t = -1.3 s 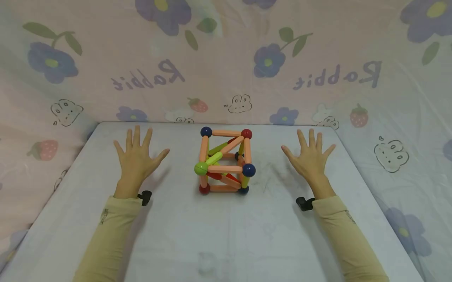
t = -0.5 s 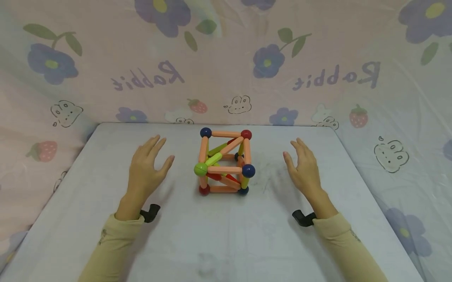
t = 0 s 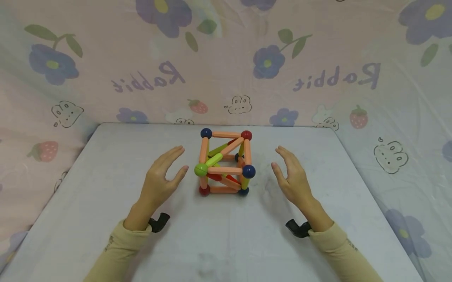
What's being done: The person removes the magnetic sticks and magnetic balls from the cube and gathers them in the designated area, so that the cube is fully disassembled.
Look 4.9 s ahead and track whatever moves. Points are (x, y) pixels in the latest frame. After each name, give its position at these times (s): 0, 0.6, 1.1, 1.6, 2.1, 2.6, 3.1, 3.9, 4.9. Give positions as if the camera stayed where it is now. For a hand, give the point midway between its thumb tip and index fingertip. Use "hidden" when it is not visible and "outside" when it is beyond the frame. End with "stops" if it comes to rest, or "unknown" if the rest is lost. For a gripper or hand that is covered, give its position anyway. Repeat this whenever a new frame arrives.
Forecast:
dark blue magnetic ball: (249, 172) (249, 172) (247, 170) (240, 169) (241, 171) (242, 170) (244, 171) (245, 172) (248, 171)
left hand: (186, 160) (204, 172) (203, 171) (196, 171) stops
right hand: (277, 157) (252, 172) (243, 171) (236, 170) (238, 170) (239, 170) (239, 169) (241, 169) (243, 169)

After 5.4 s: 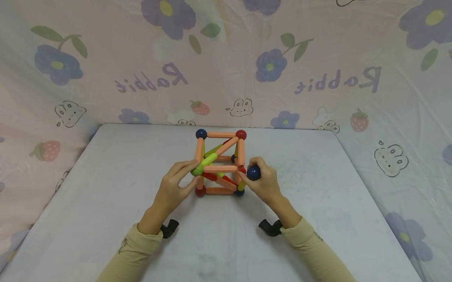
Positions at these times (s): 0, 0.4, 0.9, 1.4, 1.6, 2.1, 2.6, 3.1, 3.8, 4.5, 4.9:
dark blue magnetic ball: (254, 172) (264, 165) (264, 158) (261, 152) (259, 151) stops
right hand: (247, 171) (255, 163) (260, 155) (261, 151) (260, 150) (260, 149) (263, 148) (264, 147) (228, 167) (208, 173) (209, 172)

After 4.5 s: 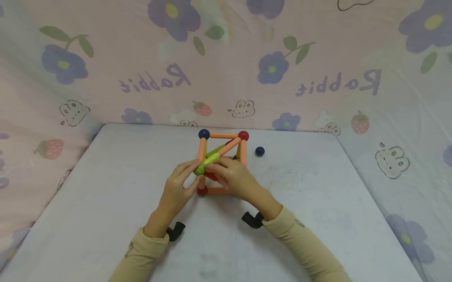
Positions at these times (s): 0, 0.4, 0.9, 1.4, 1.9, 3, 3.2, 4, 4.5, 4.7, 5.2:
long peach magnetic stick: hidden hidden (226, 170) (240, 174) (259, 171) (256, 172) (254, 171) stops
right hand: (211, 172) (211, 172) (215, 173) (234, 174) (254, 165) (256, 163) (255, 163) (254, 164) (255, 167) (253, 175) (241, 188)

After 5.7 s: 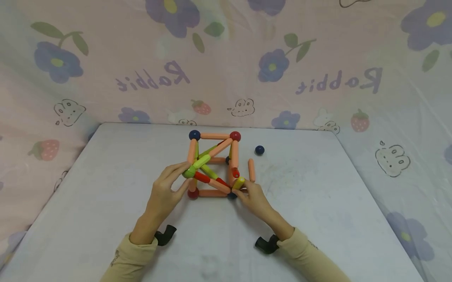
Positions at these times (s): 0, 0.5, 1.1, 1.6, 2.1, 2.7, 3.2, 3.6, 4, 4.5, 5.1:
long yellow magnetic stick: (239, 184) (246, 180) (255, 175) (260, 170) (259, 169) (258, 170) (257, 171) (257, 175) stops
long peach magnetic stick: (235, 154) (235, 154) (235, 154) (235, 154) (235, 154) (235, 154) (235, 154) (235, 154) (235, 156) (238, 156) (246, 156)
right hand: (234, 191) (241, 186) (254, 178) (262, 173) (261, 170) (260, 171) (257, 164) (246, 149) (239, 144) (240, 145) (244, 146)

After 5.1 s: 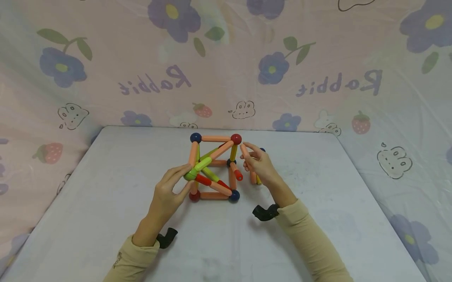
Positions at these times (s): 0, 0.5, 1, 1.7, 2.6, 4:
long peach magnetic stick: (247, 157) (257, 165) (265, 171) (263, 173) hidden (263, 168)
short red magnetic stick: (239, 175) (239, 175) (239, 175) (239, 175) (239, 175) (242, 187)
right hand: (245, 148) (257, 158) (266, 164) (266, 166) (254, 170) (243, 181)

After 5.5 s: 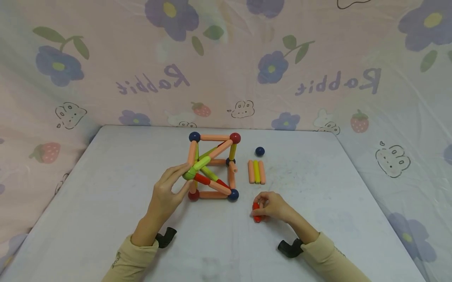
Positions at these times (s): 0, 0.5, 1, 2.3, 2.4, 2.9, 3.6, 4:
long peach magnetic stick: (234, 167) (234, 167) (234, 167) (234, 168) (235, 169) (239, 169) (249, 171) (259, 172)
right hand: (255, 211) (255, 205) (246, 185) (233, 163) (233, 163) (235, 163) (246, 163) (257, 164)

